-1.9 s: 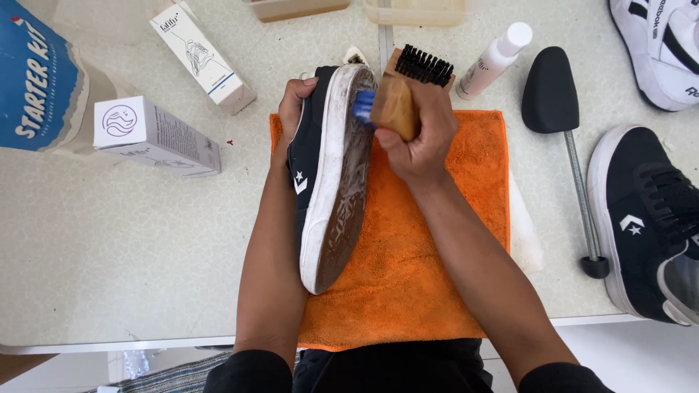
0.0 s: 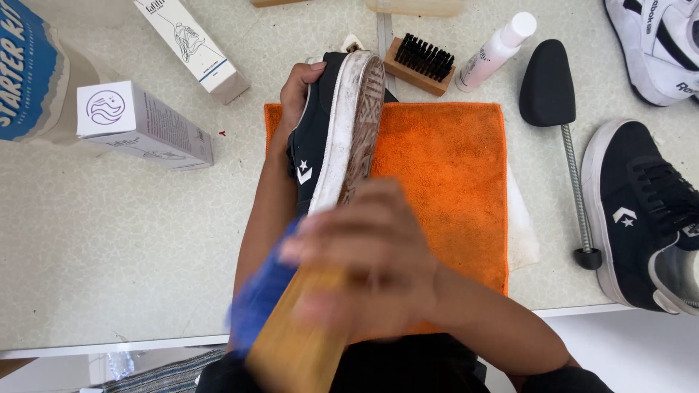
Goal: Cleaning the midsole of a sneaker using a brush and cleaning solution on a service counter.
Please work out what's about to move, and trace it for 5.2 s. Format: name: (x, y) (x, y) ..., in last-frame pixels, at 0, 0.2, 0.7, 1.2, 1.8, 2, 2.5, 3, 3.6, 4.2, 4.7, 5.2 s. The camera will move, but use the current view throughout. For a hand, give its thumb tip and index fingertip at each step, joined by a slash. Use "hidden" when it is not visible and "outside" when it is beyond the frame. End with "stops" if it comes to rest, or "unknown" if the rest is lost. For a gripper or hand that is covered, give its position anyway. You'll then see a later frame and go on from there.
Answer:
black Converse sneaker with brown sole: (336, 158) (337, 166) (333, 165) (326, 160) (332, 161) (328, 166) (330, 163) (332, 161) (333, 165) (321, 159) (330, 163) (323, 159)
wooden brush with blue bristles: (293, 317) (421, 106) (380, 141) (350, 190) (328, 258) (361, 164) (349, 197) (381, 177) (368, 165) (378, 156) (379, 173) (375, 158)
left hand: (319, 67)/(324, 72) (319, 66)/(318, 74) (306, 64)/(315, 71) (304, 63)/(309, 77) (304, 65)/(298, 77) (309, 65)/(310, 80) (312, 64)/(308, 81) (304, 64)/(302, 79) (309, 62)/(316, 76) (291, 58)/(296, 67) (303, 61)/(302, 73) (295, 59)/(295, 68)
right hand: (308, 326)/(295, 305) (420, 136)/(433, 77) (358, 156)/(375, 118) (326, 229)/(329, 180) (307, 295)/(290, 274) (334, 213)/(325, 162) (317, 240)/(314, 215) (351, 222)/(350, 200) (332, 206)/(362, 129) (354, 184)/(381, 132) (363, 193)/(386, 134) (350, 178)/(381, 126)

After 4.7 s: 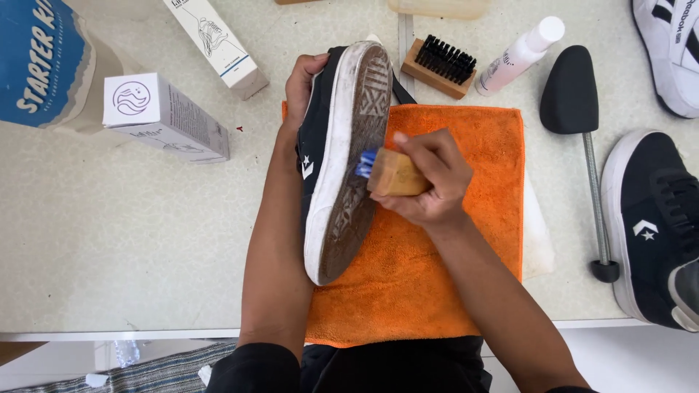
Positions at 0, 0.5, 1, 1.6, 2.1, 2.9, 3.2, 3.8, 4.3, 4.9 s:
wooden brush with blue bristles: (394, 172) (391, 156) (399, 186) (397, 161) (404, 154) (373, 199) (388, 170) (378, 198) (383, 191) (397, 153)
left hand: (321, 58)/(319, 70) (313, 55)/(313, 64) (317, 56)/(322, 67) (307, 57)/(306, 68) (307, 61)/(302, 75) (311, 58)/(313, 67) (313, 56)/(314, 63) (312, 58)/(319, 64) (312, 58)/(319, 63) (303, 57)/(312, 63)
right hand: (378, 192)/(403, 133) (364, 176)/(398, 125) (382, 208)/(399, 148) (372, 182)/(397, 133) (380, 176)/(403, 128) (360, 223)/(367, 167) (368, 191)/(392, 140) (361, 223)/(372, 160) (360, 218)/(374, 157) (373, 171)/(397, 134)

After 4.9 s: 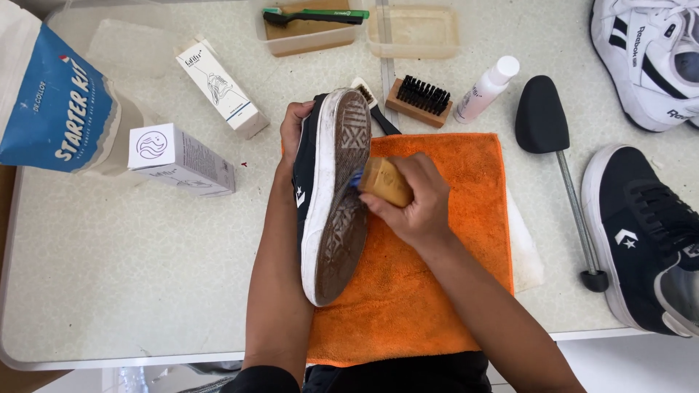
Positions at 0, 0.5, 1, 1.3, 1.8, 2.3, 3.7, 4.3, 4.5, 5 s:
black Converse sneaker with brown sole: (333, 194) (332, 194) (337, 192) (338, 194) (339, 193) (335, 190) (338, 192) (352, 205) (354, 203) (343, 193)
wooden brush with blue bristles: (383, 181) (379, 189) (389, 180) (376, 202) (380, 194) (389, 184) (394, 169) (388, 203) (403, 157) (400, 114)
left hand: (301, 101)/(308, 105) (296, 101)/(302, 103) (306, 101)/(312, 106) (305, 103)/(310, 108) (306, 101)/(312, 108) (298, 101)/(302, 105) (308, 98)/(313, 101) (338, 106)/(345, 99) (348, 114)/(351, 100) (341, 115)/(344, 102)
right hand: (363, 199)/(382, 164) (356, 206)/(377, 171) (367, 196)/(389, 162) (357, 226)/(372, 181) (359, 217)/(377, 176) (366, 201)/(388, 165) (381, 191)/(395, 140) (357, 230)/(372, 182) (377, 178)/(395, 127) (372, 130)/(391, 82)

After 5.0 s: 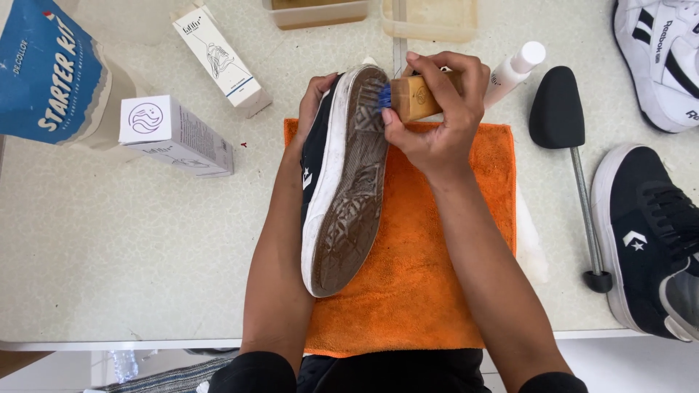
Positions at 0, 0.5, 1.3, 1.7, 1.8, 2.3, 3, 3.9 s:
wooden brush with blue bristles: (416, 96) (409, 97) (376, 117) (397, 73) (386, 92) (383, 89) (406, 58) (368, 96)
left hand: (347, 96)/(350, 83) (342, 101)/(337, 79) (335, 80)/(346, 90) (351, 104)/(350, 84) (342, 89)/(357, 86) (334, 80)/(338, 87) (348, 108)/(340, 84) (343, 103)/(336, 86)
right hand: (385, 112)/(409, 60) (379, 113)/(401, 69) (363, 150)/(378, 90) (361, 110)/(421, 52) (357, 130)/(411, 69) (355, 123)/(404, 74) (374, 80)/(427, 54) (340, 126)/(387, 91)

